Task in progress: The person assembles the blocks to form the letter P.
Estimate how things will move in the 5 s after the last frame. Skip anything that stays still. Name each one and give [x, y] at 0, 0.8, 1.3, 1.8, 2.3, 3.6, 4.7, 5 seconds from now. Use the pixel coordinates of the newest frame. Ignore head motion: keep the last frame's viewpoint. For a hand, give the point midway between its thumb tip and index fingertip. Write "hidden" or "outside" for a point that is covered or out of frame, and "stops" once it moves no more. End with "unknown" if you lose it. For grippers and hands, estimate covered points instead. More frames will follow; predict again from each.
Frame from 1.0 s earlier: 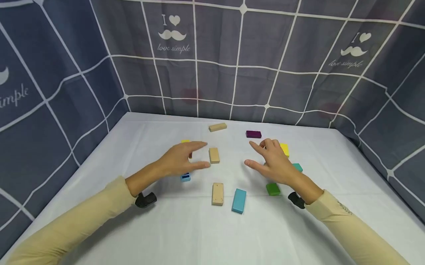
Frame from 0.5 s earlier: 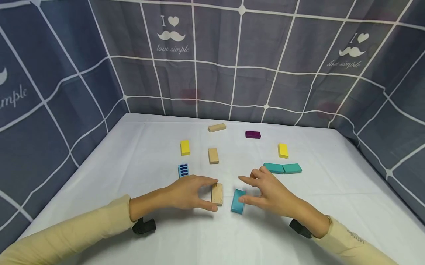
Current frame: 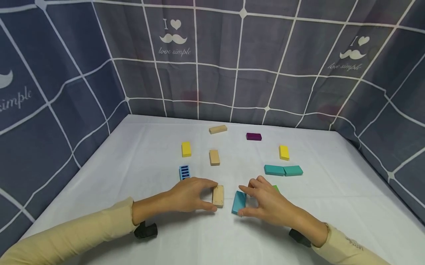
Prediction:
wooden block with small dots: [218, 196] [218, 196] [219, 189] [224, 178] [227, 178] stops
light blue block: [239, 202] [239, 202] [238, 202] [238, 201] [232, 200] stops
left hand: [216, 199] [215, 199] [218, 191] [223, 179] [226, 180] stops
right hand: [237, 203] [239, 207] [239, 206] [238, 204] [231, 204] [231, 204] [230, 193] [229, 194]

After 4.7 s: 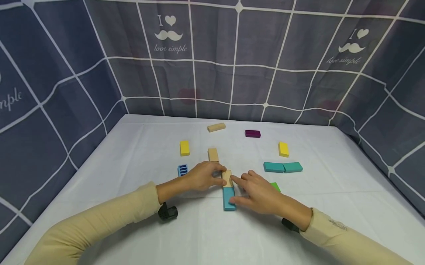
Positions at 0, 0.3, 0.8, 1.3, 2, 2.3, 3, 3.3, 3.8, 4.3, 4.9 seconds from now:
plain wooden block: [213, 155] [213, 155] [213, 155] [213, 155] [222, 158] [226, 161] stops
left hand: [225, 178] [225, 178] [224, 172] [210, 155] [220, 159] [223, 162] [223, 161] [223, 161] [214, 153] [188, 162] [185, 172]

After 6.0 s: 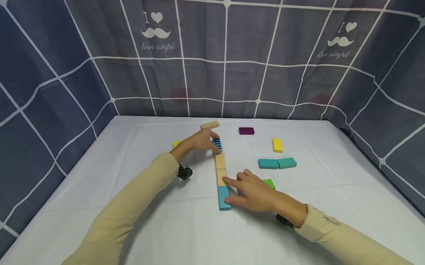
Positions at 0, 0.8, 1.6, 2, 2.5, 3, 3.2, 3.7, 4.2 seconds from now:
yellow block: [175, 144] [175, 144] [175, 144] [175, 144] [178, 147] [188, 138] [199, 134] [214, 135] [216, 135]
left hand: [219, 145] [219, 147] [212, 138] [179, 138] [174, 148] [184, 138] [194, 134] [211, 135] [213, 135]

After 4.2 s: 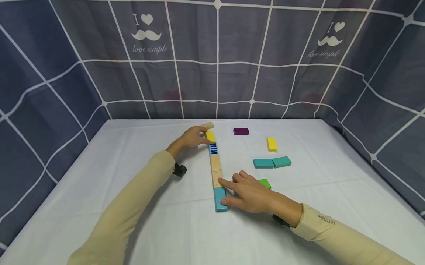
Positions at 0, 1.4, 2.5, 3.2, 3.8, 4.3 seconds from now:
left hand: [207, 137] [213, 142] [215, 160] stops
right hand: [218, 194] [218, 193] [224, 158] [216, 123] [207, 125] [211, 128]

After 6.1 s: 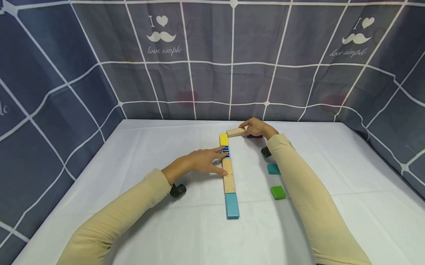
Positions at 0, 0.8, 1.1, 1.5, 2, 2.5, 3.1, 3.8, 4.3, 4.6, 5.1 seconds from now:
yellow block: [288, 149] [288, 149] [288, 149] [288, 149] [288, 149] [288, 149] [288, 149] [288, 149] [288, 149] [288, 149] [275, 141]
right hand: [241, 131] [240, 132] [241, 131] [254, 132] [259, 135] [258, 135] [256, 134] [264, 131] [287, 146] [287, 149] [274, 142]

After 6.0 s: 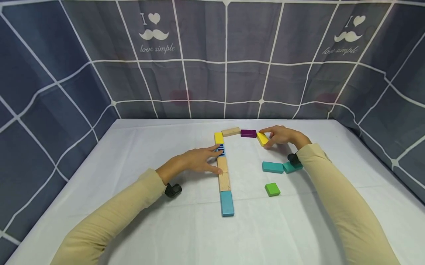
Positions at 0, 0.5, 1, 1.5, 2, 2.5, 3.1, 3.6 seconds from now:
teal block: [292, 166] [292, 166] [291, 166] [289, 162] [266, 153] [260, 151] stops
right hand: [261, 140] [266, 141] [286, 165] [287, 165] [265, 156] [258, 153] [257, 153] [262, 157]

